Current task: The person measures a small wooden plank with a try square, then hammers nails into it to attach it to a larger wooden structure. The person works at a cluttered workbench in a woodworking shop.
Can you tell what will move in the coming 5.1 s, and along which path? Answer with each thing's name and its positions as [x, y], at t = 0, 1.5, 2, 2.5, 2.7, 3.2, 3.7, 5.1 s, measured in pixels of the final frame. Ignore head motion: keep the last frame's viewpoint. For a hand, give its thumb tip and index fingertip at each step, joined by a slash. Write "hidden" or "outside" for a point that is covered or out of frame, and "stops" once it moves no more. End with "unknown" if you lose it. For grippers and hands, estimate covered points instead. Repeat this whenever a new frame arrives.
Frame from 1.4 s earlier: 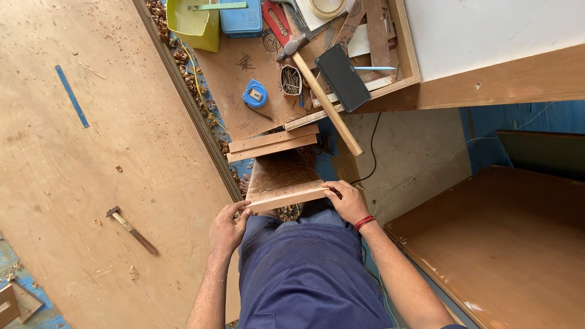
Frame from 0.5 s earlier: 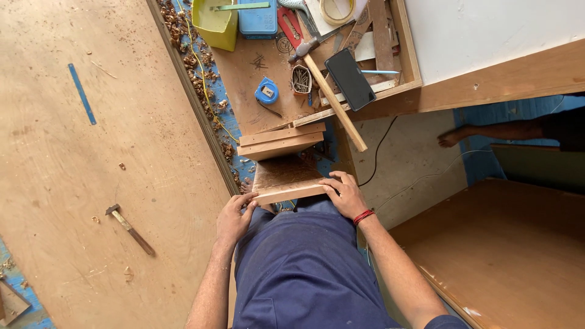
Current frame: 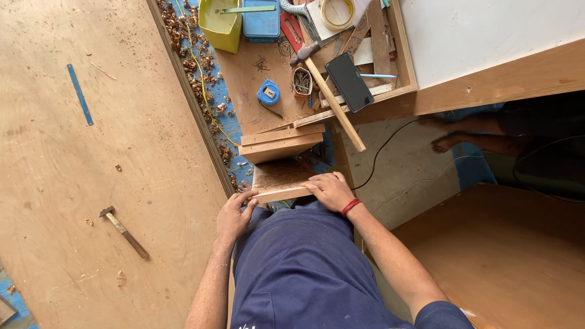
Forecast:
small wooden plank: [283, 185] [289, 183] [285, 187] [285, 174] [286, 171] [283, 165] [283, 166] [273, 174]
left hand: [256, 200]/[256, 192] [249, 190]/[250, 182] [249, 192]/[250, 183] [249, 185]/[248, 175] [247, 187]/[247, 178] [245, 187]/[244, 177] [243, 188]/[241, 179] [261, 152]/[268, 149]
right hand: [310, 186]/[305, 184] outside [310, 241]/[282, 224] [271, 105]/[270, 100] [252, 67]/[248, 66] [250, 60]/[248, 60] [253, 59]/[251, 61] [269, 162]/[267, 162]

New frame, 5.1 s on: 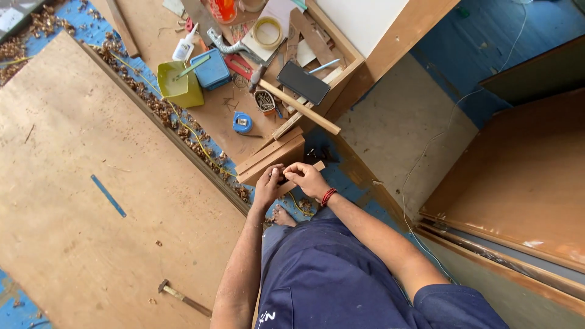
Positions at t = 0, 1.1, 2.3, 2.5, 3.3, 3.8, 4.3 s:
small wooden plank: [294, 182] [301, 190] [310, 198] [310, 198] [319, 194] [312, 179] [300, 183]
hammer with long light wooden handle: [292, 102] [297, 108] [318, 131] [328, 137] [325, 148] [323, 153] [326, 149]
left hand: [277, 169]/[282, 165] [266, 176]/[274, 173] [281, 179]/[284, 179] [269, 155]/[272, 157] [320, 211]/[317, 193] [304, 191]/[306, 178] [302, 190]/[300, 177]
right hand: [287, 174]/[285, 174] [288, 129]/[289, 130] [335, 159]/[334, 157] [344, 169]/[343, 166] [341, 184]/[340, 181] [336, 191]/[335, 189] [335, 189]/[335, 186]

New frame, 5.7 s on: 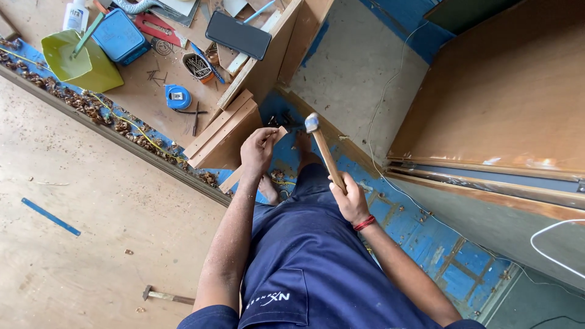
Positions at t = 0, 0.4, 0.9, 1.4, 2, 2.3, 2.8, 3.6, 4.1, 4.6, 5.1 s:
small wooden plank: [253, 160] [253, 161] [245, 167] [247, 166] [246, 164] [246, 167] [253, 157] [254, 160] [254, 158] [257, 157] [280, 134]
hammer with long light wooden handle: [327, 157] [328, 166] [307, 159] [307, 160] [304, 157] [304, 156] [324, 163] [321, 162] [321, 160] [324, 157] [359, 179]
left hand: [274, 134]/[276, 130] [273, 135]/[276, 132] [276, 136]/[277, 135] [276, 136]/[278, 133] [274, 136]/[277, 133] [276, 135]/[279, 133] [285, 142]/[273, 121] [283, 142]/[276, 130] [282, 141]/[277, 128] [282, 140]/[276, 127] [283, 134]/[278, 123]
right hand: [332, 183]/[331, 177] [335, 192]/[333, 182] [320, 187]/[322, 161] [319, 186]/[320, 162] [316, 183]/[316, 159] [319, 183]/[317, 160] [331, 188]/[332, 164] [329, 189]/[330, 165] [328, 186]/[331, 163] [330, 183]/[336, 159] [354, 180]/[357, 171]

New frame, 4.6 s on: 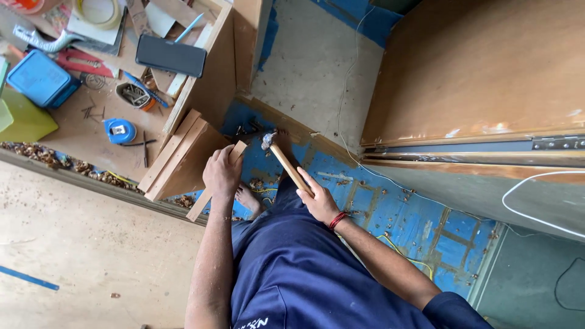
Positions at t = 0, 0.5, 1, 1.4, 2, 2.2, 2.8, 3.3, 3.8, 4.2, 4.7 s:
small wooden plank: [218, 180] [233, 156] [239, 144] [236, 146] [225, 165] [228, 166] stops
hammer with long light wooden handle: [287, 166] [331, 179] [352, 206] [348, 183] [320, 143] [304, 145] [283, 146] [283, 148] [281, 154] [295, 150] [302, 145]
left hand: [242, 157]/[234, 146] [242, 151]/[234, 142] [243, 149]/[233, 137] [243, 145]/[232, 134] [248, 144]/[239, 133] [250, 146]/[243, 134] stops
right hand: [298, 191]/[300, 166] [325, 182]/[328, 172] [347, 204]/[349, 199] [344, 189]/[348, 180] [323, 162]/[325, 139] [314, 166]/[313, 149] [300, 170]/[297, 152] [298, 169]/[297, 152] [299, 172]/[298, 154] [304, 170]/[300, 151] [307, 170]/[302, 153]

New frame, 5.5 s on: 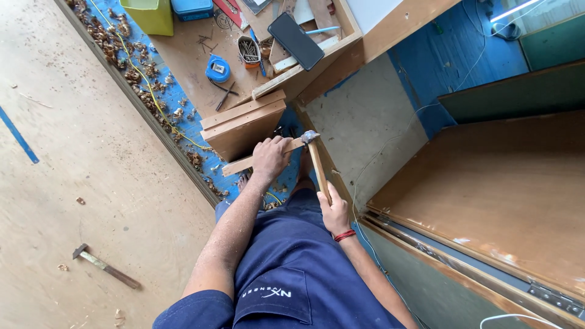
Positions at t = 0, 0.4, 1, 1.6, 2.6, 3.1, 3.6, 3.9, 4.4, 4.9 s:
small wooden plank: [261, 157] [262, 155] [262, 156] [261, 156] [264, 156] [264, 155] [265, 155] [267, 153] [271, 152] [261, 134]
hammer with long light wooden handle: [318, 170] [322, 176] [337, 181] [317, 171] [330, 171] [320, 174] [322, 174] [324, 172] [325, 172] [321, 169]
left hand: [289, 149]/[290, 138] [292, 153]/[290, 134] [289, 149]/[289, 139] [289, 147]/[290, 137] [291, 148]/[292, 140] [292, 149]/[292, 138] [280, 153]/[286, 140] [258, 162]/[258, 151] [254, 164]/[252, 152] [193, 34]/[191, 35]
right hand: [319, 192]/[325, 180] [321, 200]/[325, 187] [332, 202]/[336, 184] [325, 195]/[330, 178] [326, 197]/[334, 177] [321, 197]/[328, 183] [323, 196]/[327, 184] [323, 195]/[327, 183] [327, 194]/[333, 181] [324, 189]/[330, 176]

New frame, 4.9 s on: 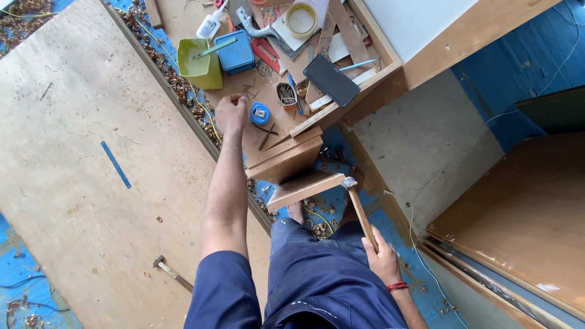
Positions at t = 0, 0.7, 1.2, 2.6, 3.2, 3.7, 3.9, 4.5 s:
hammer with long light wooden handle: [362, 217] [352, 219] [352, 217] [349, 222] [324, 225] [322, 224] [324, 227] [340, 225]
left hand: [243, 97]/[241, 97] [267, 92]/[264, 90] [297, 193]/[299, 188] [299, 197]/[302, 196] [301, 198]/[300, 196] [299, 199]/[299, 197] [299, 199]/[299, 197] [300, 207]/[297, 193]
right hand: [365, 239]/[372, 224] [356, 241]/[363, 226] [353, 240]/[361, 226] [350, 247]/[358, 230] [336, 252]/[338, 229] [335, 253]/[334, 231] [336, 255]/[335, 235] [346, 255]/[349, 233]

